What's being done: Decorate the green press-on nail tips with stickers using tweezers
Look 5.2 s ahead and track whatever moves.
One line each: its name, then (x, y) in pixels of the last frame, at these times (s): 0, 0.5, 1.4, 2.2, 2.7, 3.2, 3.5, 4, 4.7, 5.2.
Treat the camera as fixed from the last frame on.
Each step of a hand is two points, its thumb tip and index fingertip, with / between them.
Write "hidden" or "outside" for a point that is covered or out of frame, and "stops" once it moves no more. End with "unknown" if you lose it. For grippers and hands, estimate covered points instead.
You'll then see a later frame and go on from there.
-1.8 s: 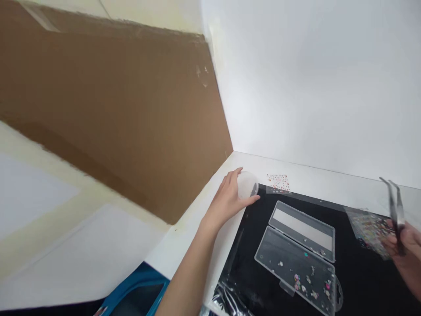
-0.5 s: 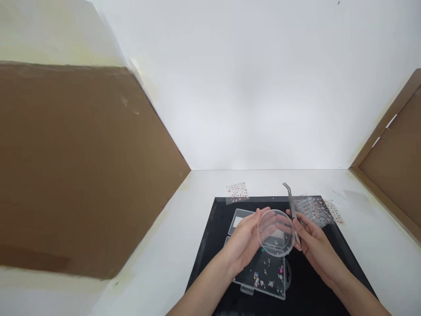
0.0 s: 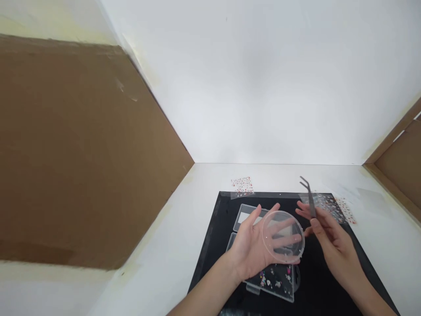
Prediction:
clear round plastic dish: (284, 237) (264, 215) (245, 207) (249, 208) (250, 209) (248, 208) (248, 207) (240, 208) (242, 221) (249, 225)
curved metal tweezers: (312, 205) (311, 207) (311, 213) (302, 226) (301, 225) (303, 224) (302, 225) (301, 221) (297, 224) (297, 223)
left hand: (263, 203)/(283, 206) (238, 193)/(266, 191) (230, 191)/(250, 188) (234, 195)/(250, 192) (234, 195)/(251, 193) (231, 195)/(249, 192) (231, 193)/(249, 190) (216, 190)/(242, 187) (212, 230)/(238, 200) (232, 259)/(239, 209)
right hand: (311, 217)/(302, 208) (311, 220)/(306, 212) (314, 219)/(309, 212) (311, 225)/(297, 223) (310, 225)/(299, 223) (310, 224)/(301, 222) (310, 224)/(300, 221) (311, 223)/(301, 219) (303, 228)/(295, 222) (300, 228)/(294, 220)

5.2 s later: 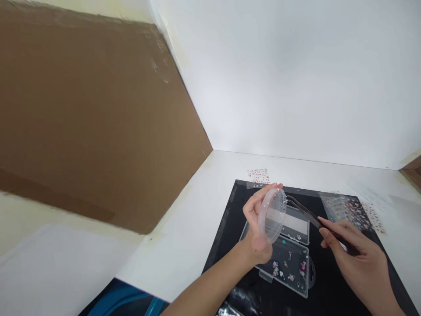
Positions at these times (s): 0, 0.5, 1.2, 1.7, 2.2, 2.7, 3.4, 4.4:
clear round plastic dish: (273, 215) (276, 214) (275, 212) (276, 213) (276, 213) (275, 213) (252, 190) (252, 186)
curved metal tweezers: (318, 222) (322, 222) (323, 224) (325, 222) (323, 223) (329, 221) (324, 214) (353, 234)
left hand: (257, 245)/(261, 199) (286, 242)/(261, 198) (284, 247)/(259, 191) (283, 243)/(260, 192) (286, 243)/(263, 192) (282, 238)/(261, 191) (238, 186)/(239, 175) (241, 171)/(244, 172)
right hand: (322, 227)/(315, 219) (328, 227)/(319, 219) (336, 228)/(320, 220) (337, 228)/(336, 214) (333, 226)/(331, 214) (339, 226)/(328, 210) (338, 223)/(327, 215) (354, 239)/(353, 235)

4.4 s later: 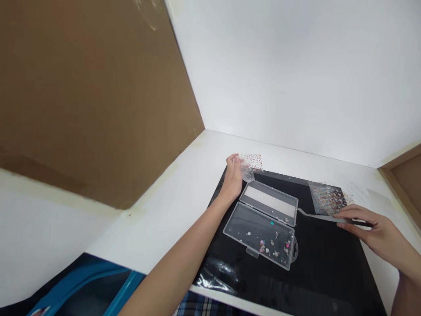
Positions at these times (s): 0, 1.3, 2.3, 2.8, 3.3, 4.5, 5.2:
curved metal tweezers: (335, 219) (335, 207) (327, 200) (344, 208) (360, 228) (335, 209) (337, 205)
right hand: (337, 223)/(334, 221) (368, 228)/(341, 217) (348, 213)/(324, 214) (381, 218)/(346, 222) (397, 242)/(361, 236) (360, 224)/(335, 222) (353, 214)/(346, 210)

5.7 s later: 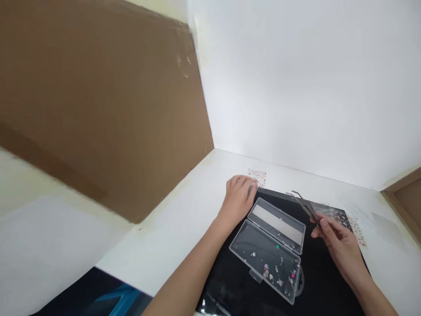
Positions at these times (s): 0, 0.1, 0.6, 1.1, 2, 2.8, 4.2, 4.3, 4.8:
curved metal tweezers: (313, 214) (312, 215) (320, 216) (317, 219) (325, 219) (327, 220) (339, 220) (336, 221) (334, 228)
clear hinged plastic box: (270, 246) (270, 246) (270, 246) (270, 246) (277, 252) stops
left hand: (253, 185)/(255, 183) (260, 195)/(261, 196) (254, 207)/(251, 209) (254, 207)/(256, 200) (257, 209)/(261, 200) (265, 203)/(266, 204) stops
right hand: (320, 219)/(311, 216) (320, 220)/(313, 217) (327, 216)/(314, 224) (328, 221)/(323, 221) (336, 221)/(330, 221) (335, 221)/(332, 223) (348, 223)/(347, 223) (347, 224)/(345, 224) (345, 227)/(344, 227)

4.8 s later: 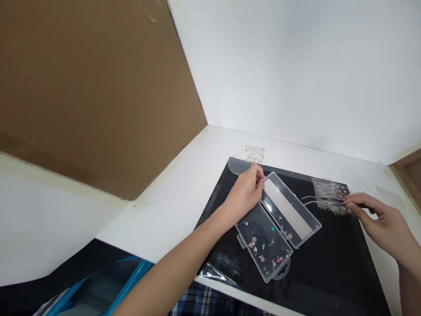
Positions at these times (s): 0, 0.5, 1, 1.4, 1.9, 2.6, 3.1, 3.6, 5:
right hand: (347, 202)/(345, 202) (347, 205)/(348, 204) (354, 203)/(353, 202) (352, 206)/(351, 202) (353, 207)/(351, 207) (354, 207)/(351, 207) (354, 208)/(351, 206) (349, 207)/(341, 208) (356, 209)/(343, 210)

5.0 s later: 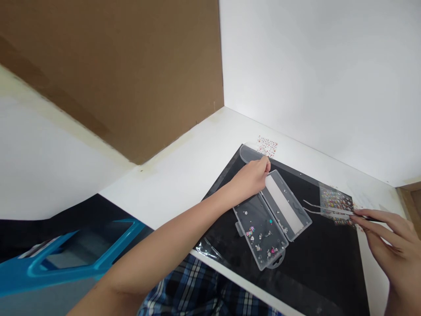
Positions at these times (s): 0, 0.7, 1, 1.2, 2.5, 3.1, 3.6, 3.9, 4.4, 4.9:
clear round plastic dish: (252, 154) (252, 154) (255, 155) (263, 152) (303, 186) (307, 199) (305, 201) (304, 201) (304, 197) (273, 151)
curved metal tweezers: (342, 213) (339, 207) (335, 205) (337, 207) (340, 204) (327, 216) (325, 215) (331, 215) (329, 216) (316, 208)
left hand: (262, 174)/(266, 174) (265, 158)/(260, 139) (254, 169)/(248, 138) (260, 169)/(258, 134) (281, 181)/(296, 164) (287, 192)/(298, 177) (285, 195)/(297, 178) (283, 194)/(295, 177) (285, 190)/(293, 176) (280, 153)/(262, 144)
right hand: (362, 224)/(349, 222) (349, 214)/(343, 211) (342, 211)/(338, 198) (343, 212)/(334, 202) (342, 219)/(330, 208) (330, 226)/(319, 213) (330, 225)/(321, 212) (334, 225)/(326, 212) (333, 226)/(327, 214) (326, 215)/(318, 207)

